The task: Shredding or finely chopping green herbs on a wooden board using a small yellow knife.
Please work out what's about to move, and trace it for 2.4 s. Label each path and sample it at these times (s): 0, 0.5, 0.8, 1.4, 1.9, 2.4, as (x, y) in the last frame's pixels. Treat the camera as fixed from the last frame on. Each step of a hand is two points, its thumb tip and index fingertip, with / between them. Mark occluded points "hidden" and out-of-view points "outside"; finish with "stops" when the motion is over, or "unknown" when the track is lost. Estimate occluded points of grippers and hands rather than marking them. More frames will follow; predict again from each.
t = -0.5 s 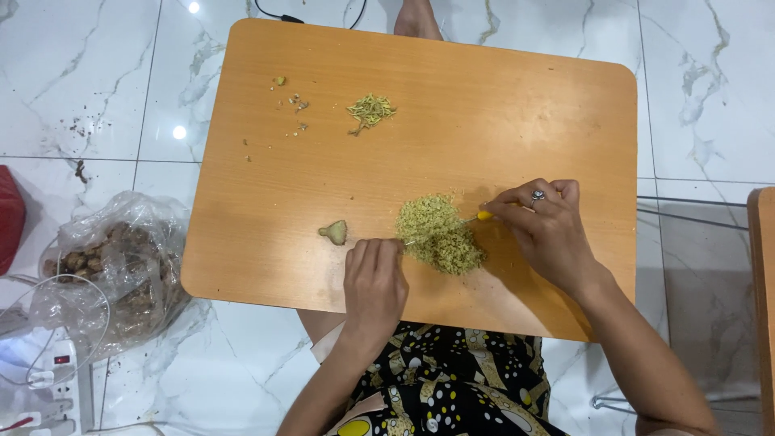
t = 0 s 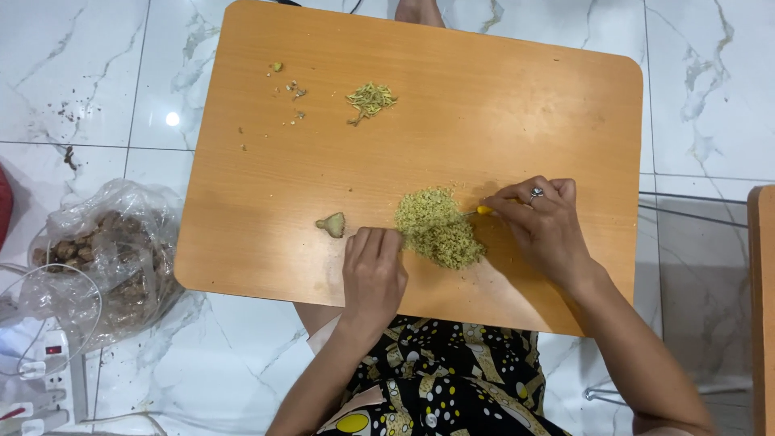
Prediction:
small yellow-handled knife: (466, 214) (478, 223) stops
left hand: (392, 238)/(401, 247) (401, 245)/(411, 252) (403, 243)/(413, 249) (406, 241)/(415, 244) (407, 242)/(417, 250) (399, 239)/(410, 244)
right hand: (495, 207)/(487, 205) (511, 215)/(503, 219) (509, 217)/(503, 217) (513, 228)/(505, 230) (515, 228)/(503, 228) (506, 226)/(500, 226)

